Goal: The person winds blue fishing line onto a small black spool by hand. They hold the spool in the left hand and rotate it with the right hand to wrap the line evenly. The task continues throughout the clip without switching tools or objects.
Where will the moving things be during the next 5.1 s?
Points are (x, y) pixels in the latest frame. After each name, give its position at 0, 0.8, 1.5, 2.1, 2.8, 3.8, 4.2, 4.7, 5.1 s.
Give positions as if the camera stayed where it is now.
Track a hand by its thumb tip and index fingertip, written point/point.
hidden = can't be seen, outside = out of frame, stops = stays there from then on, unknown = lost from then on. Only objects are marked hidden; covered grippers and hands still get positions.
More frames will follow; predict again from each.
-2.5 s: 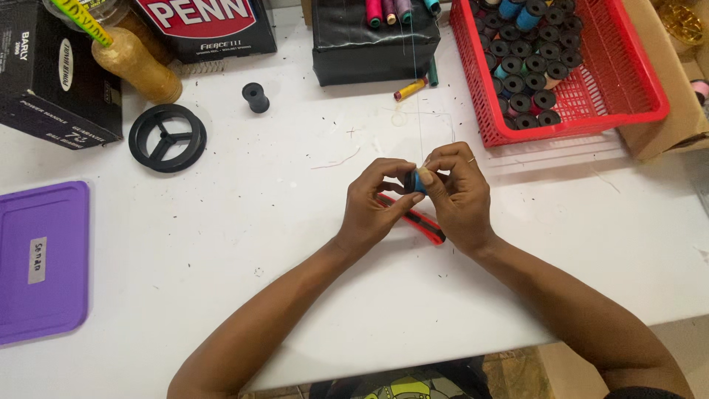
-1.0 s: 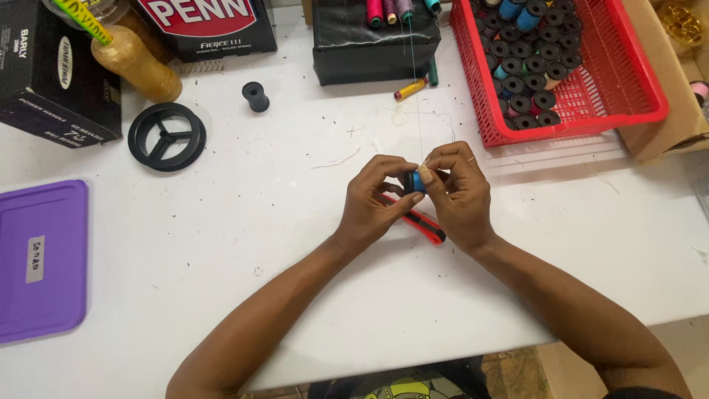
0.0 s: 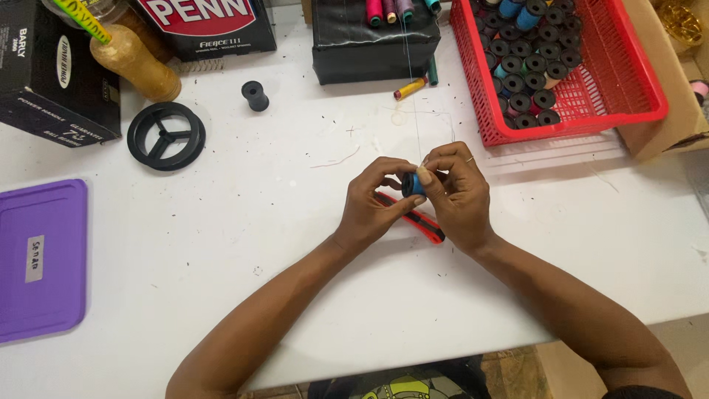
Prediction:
left hand: (424, 198)/(415, 167) (422, 195)/(414, 169) (423, 195)/(412, 170) (422, 197)/(415, 172) (418, 198)/(397, 162) (420, 201)/(404, 174) (425, 202)/(404, 163) stops

